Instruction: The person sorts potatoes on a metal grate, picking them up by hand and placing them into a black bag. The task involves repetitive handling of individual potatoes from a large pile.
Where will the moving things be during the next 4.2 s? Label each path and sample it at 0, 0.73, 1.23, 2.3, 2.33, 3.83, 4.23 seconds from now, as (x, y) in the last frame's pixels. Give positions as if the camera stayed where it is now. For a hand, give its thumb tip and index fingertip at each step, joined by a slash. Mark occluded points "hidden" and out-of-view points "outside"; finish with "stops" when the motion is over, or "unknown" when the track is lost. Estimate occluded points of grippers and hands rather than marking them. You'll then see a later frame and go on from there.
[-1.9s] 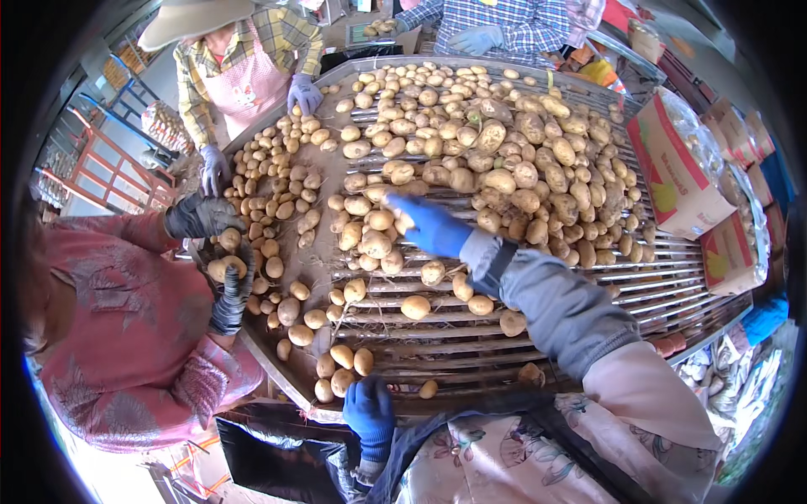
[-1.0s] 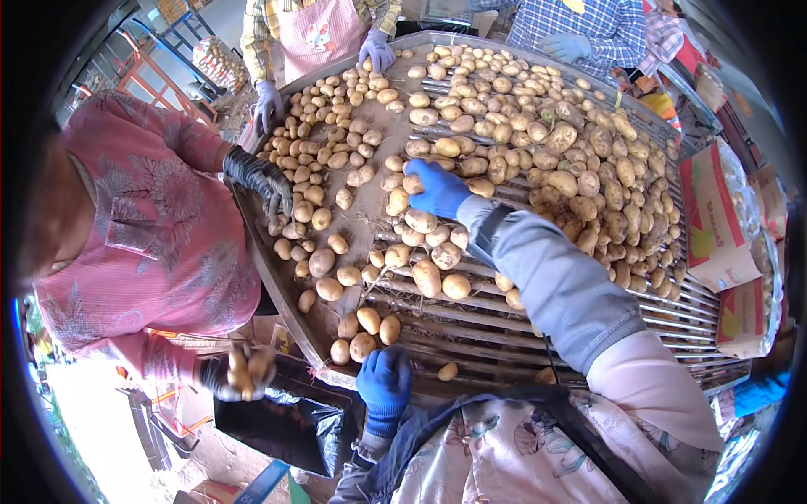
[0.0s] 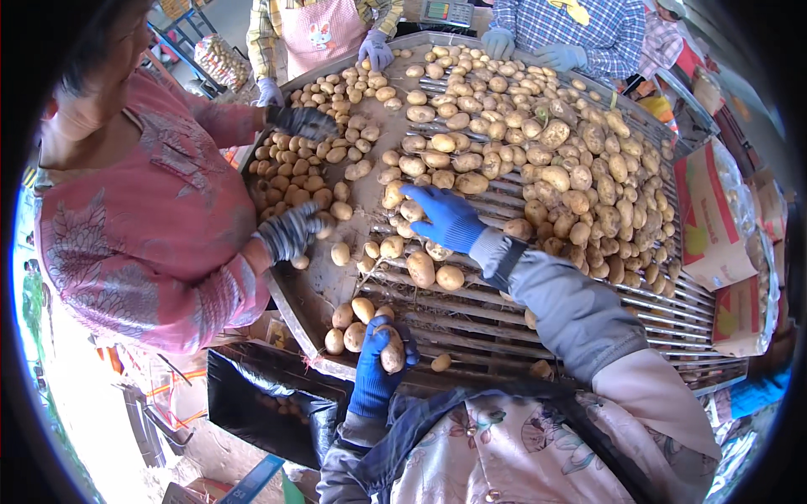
round tan potato: (392, 357) (393, 345) (397, 351) (392, 347) (392, 347) (325, 445) (281, 458)
oval brown potato: (391, 338) (416, 337) (418, 335) (417, 330) (417, 330) (324, 422) (271, 437)
round pinkish potato: (460, 230) (460, 230) (466, 233) (384, 315) (385, 314) (290, 440) (249, 460)
oval tan potato: (421, 268) (421, 268) (421, 268) (412, 270) (412, 269) (296, 399) (245, 425)
left hand: (379, 331)/(390, 318) (373, 324)/(401, 310) (375, 321)/(400, 299) (355, 311)/(394, 297) (355, 312)/(394, 297) (278, 438)/(281, 405) (247, 466)/(238, 437)
right hand: (416, 223)/(407, 193) (447, 276)/(439, 245) (465, 250)/(463, 219) (425, 277)/(411, 249) (423, 277)/(410, 248) (401, 362)/(395, 359) (386, 376)/(382, 367)

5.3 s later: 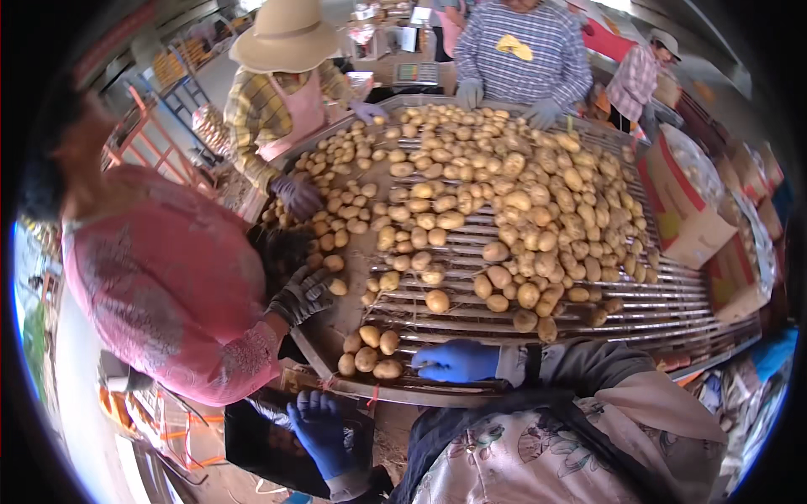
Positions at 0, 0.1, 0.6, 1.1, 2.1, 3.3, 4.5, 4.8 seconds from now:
long pale potato: hidden hidden hidden hidden hidden (439, 337) (453, 363) (452, 369)
left hand: (287, 404)/(301, 394) (314, 389)/(331, 382) (394, 369)/(417, 355) (405, 362)/(420, 350) (396, 363)/(416, 346) (431, 333)/(435, 329) (429, 338)/(439, 319) (422, 340)/(449, 337)
right hand: (425, 375)/(421, 368) (453, 349)/(447, 341) (542, 250)/(549, 225) (455, 335)/(447, 297) (456, 233)/(447, 216) (454, 350)/(466, 330) (472, 261)/(462, 245) (490, 256)/(484, 240)

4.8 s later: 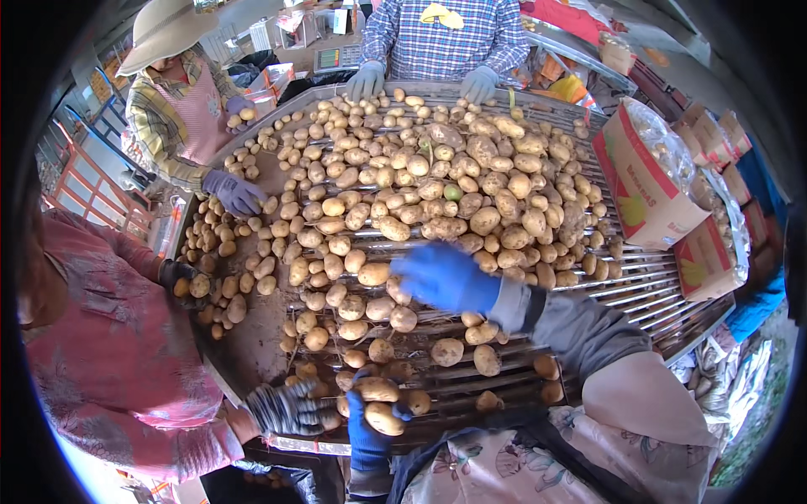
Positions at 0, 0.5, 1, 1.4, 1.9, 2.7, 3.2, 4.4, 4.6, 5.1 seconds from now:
long pale potato: (383, 418) (375, 416) (374, 418) (374, 420) (374, 415) (377, 412) (384, 404) (334, 450) (316, 470) outside
long dirt-speckled potato: (376, 389) (368, 387) (370, 392) (370, 394) (369, 388) (373, 386) (378, 373) (320, 417) (296, 443) (249, 500)
small oval tan potato: hidden hidden hidden hidden hidden hidden (412, 364) (295, 435) (279, 463) outside
blemished tan potato: hidden hidden hidden hidden hidden hidden hidden (432, 385) (420, 405) (391, 420)
left hand: (344, 393)/(375, 382) (331, 386)/(362, 370) (335, 387)/(354, 374) (334, 389)/(355, 373) (334, 385)/(352, 372) (337, 382)/(356, 369) (325, 392)/(357, 357) (272, 444)/(293, 408) (263, 472)/(272, 444) outside
right hand: (408, 287)/(399, 267) (452, 289)/(444, 261) (451, 252)/(449, 232) (439, 262)/(431, 236) (446, 306)/(446, 276) (450, 360)/(445, 334) (420, 380)/(406, 351) (416, 365)/(407, 377) (405, 386)/(397, 397) (368, 404)/(366, 413)

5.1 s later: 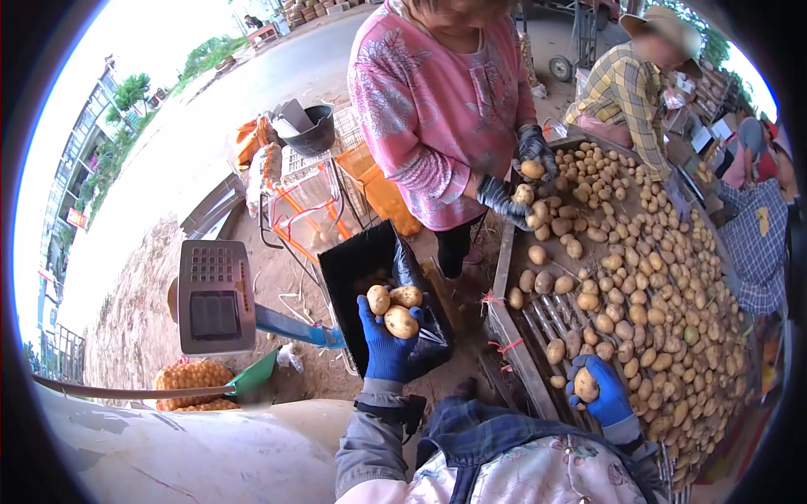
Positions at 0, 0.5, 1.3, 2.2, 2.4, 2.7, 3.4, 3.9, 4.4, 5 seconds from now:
blemished tan potato: (586, 384) (583, 384) (627, 445) (638, 492) (639, 490) (642, 488) (631, 503) (634, 491) (632, 480) (649, 454)
large smooth oval potato: hidden hidden hidden (679, 416) (679, 411) (686, 415) (647, 426) (630, 408) stops
left hand: (363, 294)/(388, 286) (303, 204)/(310, 204) (566, 357)/(573, 367) (669, 426)/(687, 409) (667, 424)/(684, 408) (697, 385)/(692, 411) (661, 401)/(653, 420) (648, 381)/(641, 384) (682, 350)/(685, 324) (682, 354)/(683, 373)
right hand: (596, 361)/(581, 365) (580, 372)/(574, 365) (646, 429)/(629, 420) (650, 478)/(639, 478) (643, 481)/(642, 476) (656, 476)/(647, 473) (648, 495)/(641, 488) (650, 482)/(641, 477) (647, 473)/(636, 468) (640, 454)/(659, 440)

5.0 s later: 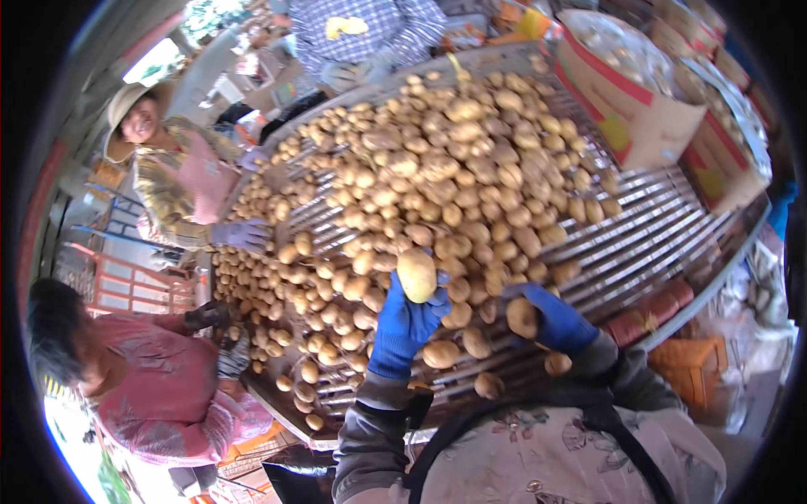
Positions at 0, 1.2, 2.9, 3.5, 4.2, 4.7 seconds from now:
blemished tan potato: (523, 318) (663, 353) hidden hidden hidden hidden
green-tinged potato: (416, 275) (678, 326) hidden hidden hidden hidden
oval yellow potato: hidden hidden hidden (437, 364) (400, 403) (413, 392)
left hand: (393, 269)/(427, 256) (453, 366)/(447, 356) (404, 398)/(413, 391) (418, 355)/(430, 334) (374, 390)/(386, 388) (392, 378)/(400, 343)
right hand: (515, 335)/(511, 299) (686, 341)/(671, 324) (471, 249)/(438, 239) (450, 364)/(423, 334) (435, 276)/(440, 254) (437, 315)/(413, 293)

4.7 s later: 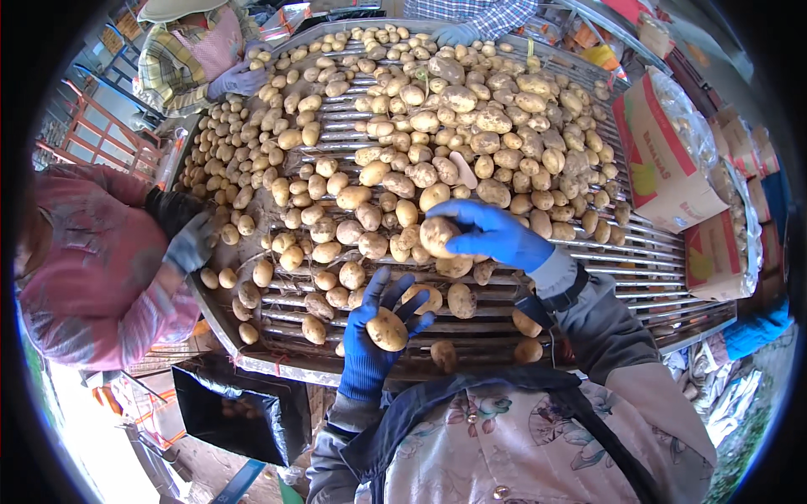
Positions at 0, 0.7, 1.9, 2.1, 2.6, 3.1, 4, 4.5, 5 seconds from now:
large smooth oval potato: (424, 299) (410, 296) (406, 314) (409, 320) (318, 347) (248, 438) hidden hidden hidden
oval yellow potato: (386, 329) (356, 370) (408, 354) (415, 356) (350, 375) (279, 441) hidden hidden hidden
oval golden potato: (440, 236) (357, 334) (439, 328) (445, 329) (363, 341) (262, 417) hidden hidden hidden
mud-spotted potato: (462, 300) hidden (445, 284) (431, 291) (340, 302) (234, 410) hidden hidden hidden
left hand: (372, 306)/(387, 271) (318, 339)/(346, 314) (377, 292)/(423, 274) (376, 291)/(431, 282) (296, 332)/(334, 309) (234, 444)/(237, 406) (203, 418)/(204, 405) (251, 383)/(262, 383) (299, 377)/(318, 372)
right hand: (448, 252)/(428, 220) (413, 321)/(390, 279) (447, 301)/(447, 267) (433, 276)/(435, 267) (427, 279)/(423, 270) (390, 306)/(380, 302) (373, 315)/(374, 316) (480, 305)/(480, 298) (383, 348)/(361, 326)

